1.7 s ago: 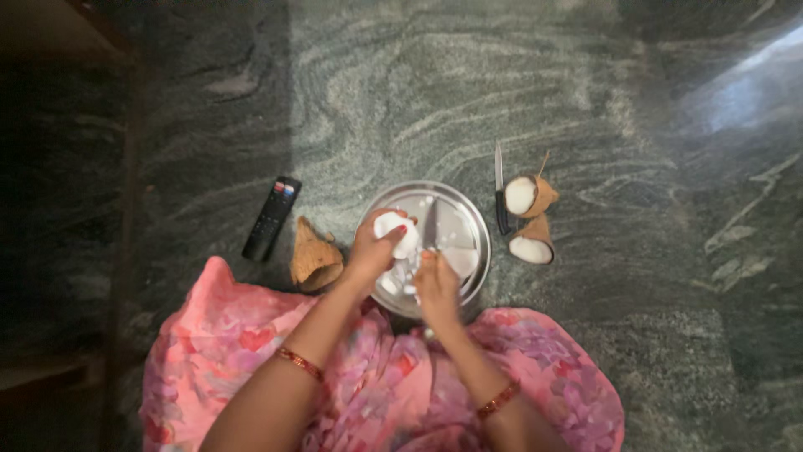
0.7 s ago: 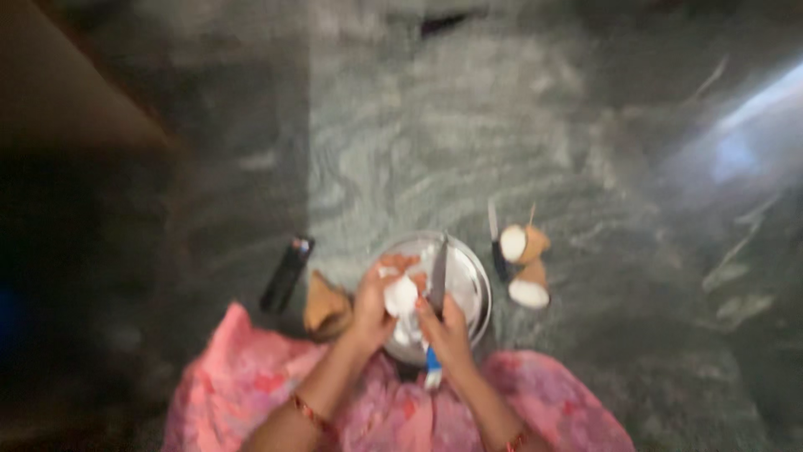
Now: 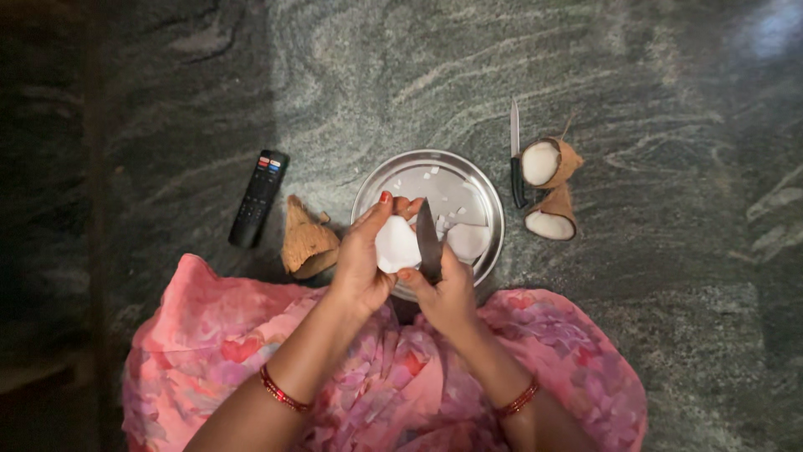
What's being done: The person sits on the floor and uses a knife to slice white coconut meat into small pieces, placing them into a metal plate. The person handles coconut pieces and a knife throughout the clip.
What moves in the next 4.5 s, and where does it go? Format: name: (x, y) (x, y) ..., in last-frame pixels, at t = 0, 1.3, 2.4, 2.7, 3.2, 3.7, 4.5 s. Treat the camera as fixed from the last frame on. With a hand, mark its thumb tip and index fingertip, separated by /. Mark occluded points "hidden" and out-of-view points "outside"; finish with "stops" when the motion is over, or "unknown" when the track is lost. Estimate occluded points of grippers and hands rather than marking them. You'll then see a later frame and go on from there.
blue-handled knife: (430, 261) (430, 258) (401, 256) (437, 244) (439, 248) (443, 250) (428, 243)
white coconut meat chunk: (397, 245) (394, 240) (406, 218) (396, 229) (400, 240) (403, 241) (402, 233)
left hand: (383, 197)/(401, 202) (387, 198)/(398, 201) (382, 193)/(400, 186) (402, 205)/(404, 190) (412, 218)/(414, 204) (415, 220)/(417, 208) (415, 214)/(416, 200)
right hand: (399, 266)/(416, 236) (395, 265)/(418, 235) (417, 259)/(409, 281) (408, 260)/(427, 249) (393, 272)/(440, 254) (396, 275)/(444, 257) (404, 262)/(416, 254)

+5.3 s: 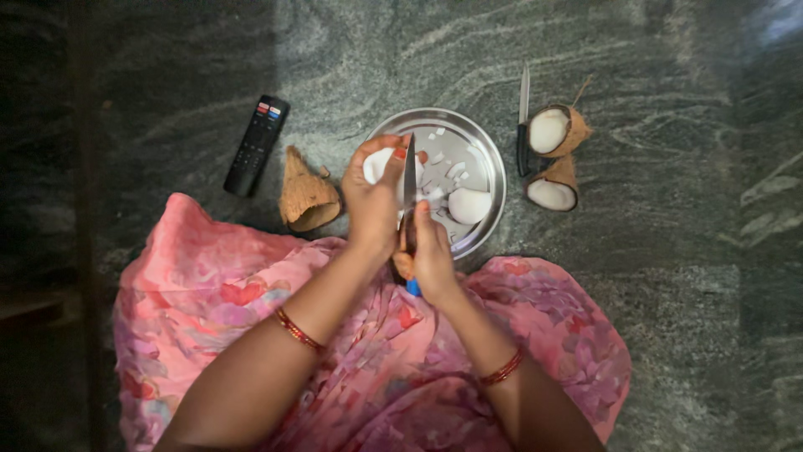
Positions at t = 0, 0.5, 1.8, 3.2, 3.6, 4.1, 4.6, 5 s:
blue-handled knife: (409, 208) (451, 207) (458, 210) (440, 208) (426, 200) (418, 199) (403, 208) (455, 202)
white coconut meat chunk: (384, 171) (406, 192) (415, 195) (408, 186) (398, 177) (400, 182) (398, 177) (408, 191)
left hand: (399, 154)/(397, 143) (418, 172)/(416, 154) (432, 177)/(429, 162) (430, 171)/(432, 154) (419, 161)/(417, 146) (382, 138)/(415, 136) (368, 141)/(403, 150) (421, 176)/(425, 159)
right hand: (430, 207)/(409, 247) (402, 230)/(438, 196) (406, 225)/(442, 194) (416, 220)/(426, 207) (412, 218)/(415, 217) (411, 220)/(410, 227) (412, 213)/(400, 237) (412, 229)/(442, 193)

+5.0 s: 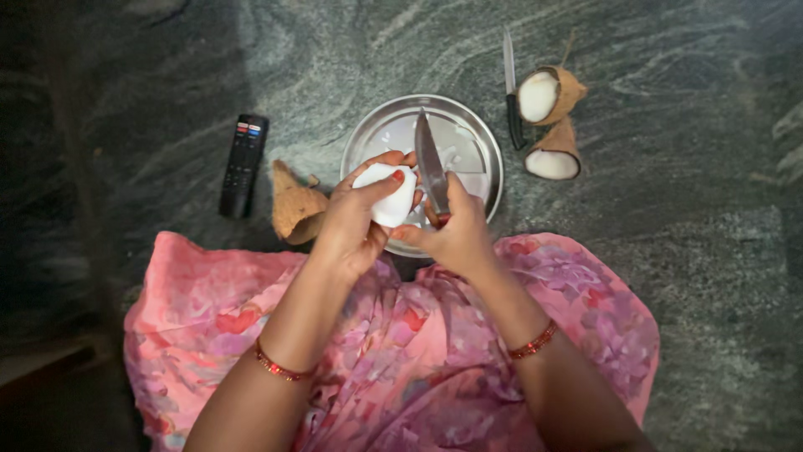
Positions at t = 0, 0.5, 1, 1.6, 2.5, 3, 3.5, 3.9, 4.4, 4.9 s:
blue-handled knife: (438, 196) (448, 196) (447, 200) (440, 200) (417, 198) (402, 197) (395, 198) (436, 186) (450, 189) (453, 193)
white coconut meat chunk: (388, 193) (402, 205) (400, 208) (401, 208) (393, 191) (377, 181) (372, 174) (398, 190) (403, 198) (402, 201)
left hand: (397, 176)/(399, 158) (416, 193)/(421, 188) (415, 195)/(421, 192) (417, 198)/(424, 195) (408, 196)/(423, 179) (397, 179)/(403, 166) (393, 166)/(392, 158) (401, 172)/(409, 173) (412, 180)/(421, 178) (414, 182)/(422, 181)
right hand: (396, 232)/(425, 188) (397, 242)/(445, 199) (400, 244)/(448, 203) (396, 244)/(426, 200) (399, 226)/(410, 222) (396, 218)/(403, 226) (397, 206)/(399, 238) (436, 192)/(433, 203) (400, 236)/(452, 187) (401, 233)/(453, 198)

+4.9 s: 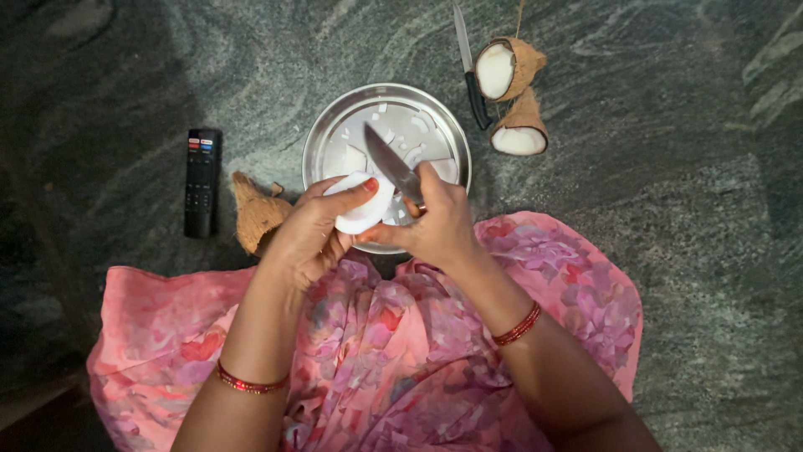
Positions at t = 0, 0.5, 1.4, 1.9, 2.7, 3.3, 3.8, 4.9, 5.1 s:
blue-handled knife: (412, 188) (409, 187) (396, 188) (387, 197) (359, 193) (391, 213) (410, 190) stops
white coconut meat chunk: (360, 203) (363, 203) (362, 197) (351, 186) (331, 173) (338, 177) (361, 201) (365, 205) (368, 205)
left hand: (368, 183)/(380, 178) (372, 187)/(379, 180) (375, 186)/(379, 183) (368, 179)/(375, 172) (343, 166)/(349, 151) (349, 159)/(353, 155) (365, 184)/(374, 178) (373, 188)/(378, 179) (376, 189)/(377, 181)
right hand: (361, 237)/(414, 192) (363, 236)/(408, 192) (372, 223)/(389, 208) (368, 215)/(373, 217) (355, 211)/(369, 224) (396, 182)/(390, 227) (363, 230)/(402, 182) (364, 237)/(401, 183) (364, 237)/(397, 188)

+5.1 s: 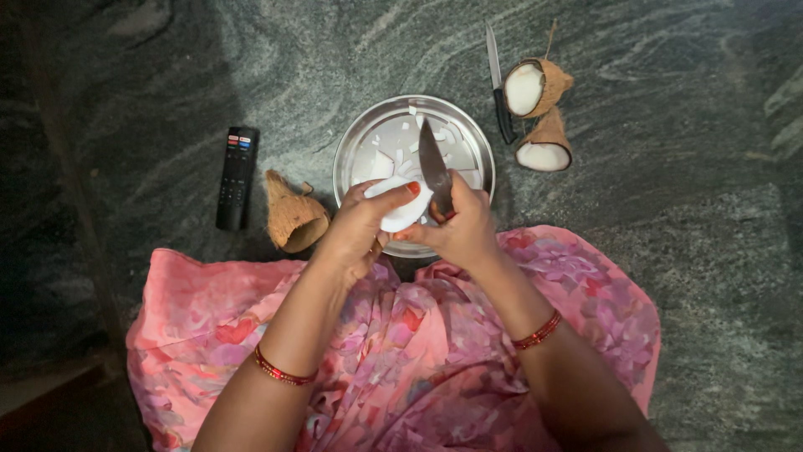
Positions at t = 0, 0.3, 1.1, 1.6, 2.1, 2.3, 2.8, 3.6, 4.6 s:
blue-handled knife: (442, 192) (434, 196) (420, 200) (390, 199) (418, 187) (423, 181) (424, 186) (414, 187) (410, 188)
white coconut meat chunk: (400, 203) (401, 203) (385, 187) (360, 184) (369, 179) (380, 189) (386, 195) (382, 186) (374, 183)
left hand: (410, 189)/(410, 182) (412, 191)/(416, 187) (400, 178)/(409, 176) (374, 172)/(378, 159) (372, 159)/(378, 158) (387, 171)/(394, 170) (399, 178)/(406, 170) (398, 173)/(404, 168) (382, 169)/(387, 166)
right hand: (395, 233)/(428, 190) (398, 233)/(419, 194) (396, 222)/(406, 216) (389, 217)/(396, 237) (399, 203)/(406, 203) (384, 232)/(408, 198) (384, 234)/(411, 196) (387, 226)/(403, 211) (383, 225)/(408, 216)

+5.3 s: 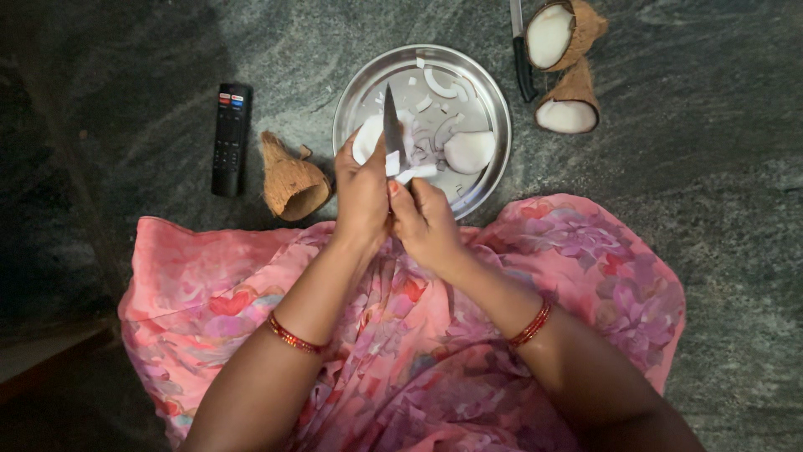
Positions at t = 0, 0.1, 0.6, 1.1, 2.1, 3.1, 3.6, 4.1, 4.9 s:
blue-handled knife: (398, 167) (400, 168) (478, 151) (448, 178) (442, 163) (434, 149) (456, 140) (480, 130) (483, 132)
white coconut meat chunk: (370, 142) (367, 136) (349, 118) (395, 148) (389, 144) (389, 144) (389, 144) (389, 144) hidden
black remote control: (231, 139) (231, 139) (231, 139) (231, 139) (237, 126) (359, 53) (469, 107) (259, 48) (235, 169)
left hand: (388, 131)/(393, 123) (383, 126)/(388, 121) (368, 122)/(362, 110) (419, 150)/(417, 135) (276, 162)/(241, 143) (340, 35)/(377, 17) (460, 57)/(503, 55) (255, 25)/(268, 35) (429, 170)/(419, 130)
right hand: (392, 185)/(391, 201) (400, 177)/(396, 205) (439, 150)/(479, 166) (428, 171)/(426, 167) (417, 174)/(431, 147) (422, 158)/(442, 135) (428, 161)/(427, 147) (455, 132)/(488, 96) (474, 128)/(474, 111)

